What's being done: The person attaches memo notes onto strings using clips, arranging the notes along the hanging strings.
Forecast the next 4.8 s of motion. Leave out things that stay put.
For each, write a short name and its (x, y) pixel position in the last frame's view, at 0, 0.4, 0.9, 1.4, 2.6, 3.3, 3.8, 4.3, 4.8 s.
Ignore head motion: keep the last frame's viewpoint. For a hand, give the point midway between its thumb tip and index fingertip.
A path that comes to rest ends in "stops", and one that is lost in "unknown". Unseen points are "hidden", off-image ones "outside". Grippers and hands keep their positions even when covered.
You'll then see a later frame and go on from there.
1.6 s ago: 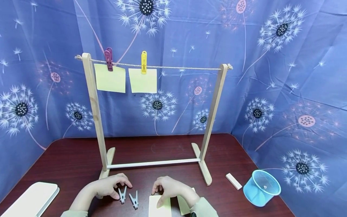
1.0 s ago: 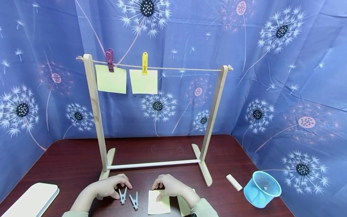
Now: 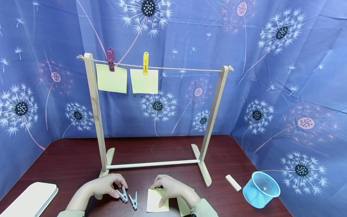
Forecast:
gray clothespin: (124, 195) (124, 193) (125, 187) (126, 184) (130, 180) (137, 169) (141, 153) (152, 136) (161, 120)
yellow memo note: (158, 201) (157, 200) (156, 198) (155, 197) (155, 193) (160, 180) (166, 162) (170, 146) (173, 133)
left hand: (125, 193) (125, 190) (126, 182) (128, 178) (132, 174) (138, 163) (142, 148) (154, 133) (163, 116)
right hand: (156, 198) (157, 198) (158, 192) (160, 193) (161, 190) (164, 177) (170, 160) (173, 145) (175, 130)

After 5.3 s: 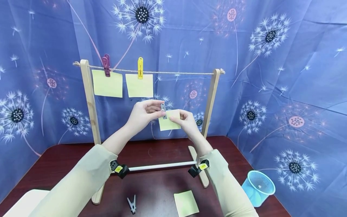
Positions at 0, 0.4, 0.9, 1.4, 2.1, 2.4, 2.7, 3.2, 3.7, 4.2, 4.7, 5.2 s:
gray clothespin: (164, 111) (168, 102) (168, 86) (169, 70) (171, 62) (169, 62) (168, 64) (167, 67) (168, 70) stops
yellow memo note: (170, 121) (170, 111) (169, 99) (168, 94) (167, 90) stops
left hand: (167, 108) (172, 99) (173, 82) (173, 66) (175, 54) (174, 52) (173, 53) (172, 57) (175, 61) (174, 64) stops
right hand: (172, 116) (172, 105) (172, 94) (172, 89) (172, 84) (173, 83) (173, 83) (173, 83) (172, 82) (172, 82) (172, 82) (173, 85)

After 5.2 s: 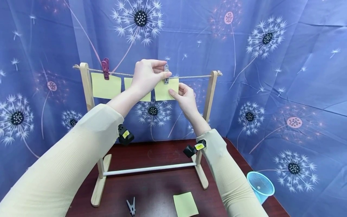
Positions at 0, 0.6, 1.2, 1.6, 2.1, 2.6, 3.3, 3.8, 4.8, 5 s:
left hand: (171, 67) (168, 67) (163, 88) (156, 113) (146, 146) (140, 171) (137, 194) (136, 199) stops
right hand: (171, 87) (173, 94) (172, 108) (173, 124) (172, 144) (172, 162) (174, 178) (174, 189) (176, 197) (176, 197)

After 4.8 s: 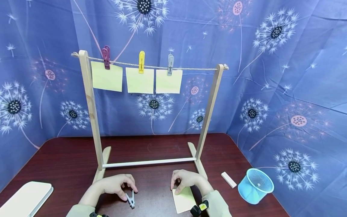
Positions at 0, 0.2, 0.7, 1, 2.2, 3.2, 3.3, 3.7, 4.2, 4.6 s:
gray clothespin: (131, 200) (133, 199) (134, 196) (135, 193) (135, 183) (136, 182) (136, 181) (140, 179) (147, 174) (152, 162)
yellow memo note: (184, 200) (184, 199) (181, 199) (178, 197) (176, 191) (176, 191) (176, 191) (176, 191) (177, 189) (179, 179)
left hand: (133, 197) (134, 195) (135, 193) (136, 190) (136, 180) (139, 177) (139, 176) (142, 173) (149, 169) (155, 157)
right hand: (175, 192) (176, 192) (177, 188) (178, 184) (178, 183) (178, 183) (178, 183) (178, 183) (179, 180) (182, 170)

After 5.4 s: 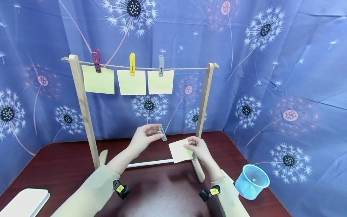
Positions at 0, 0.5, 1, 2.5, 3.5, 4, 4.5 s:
gray clothespin: (162, 133) (167, 125) (175, 109) (190, 75) (189, 56) (190, 60) (191, 62)
yellow memo note: (181, 151) (180, 139) (180, 123) (184, 90) (188, 84) stops
left hand: (164, 130) (170, 121) (178, 107) (194, 71) (194, 51) (194, 53) (196, 54)
right hand: (186, 143) (186, 132) (187, 116) (194, 80) (198, 76) stops

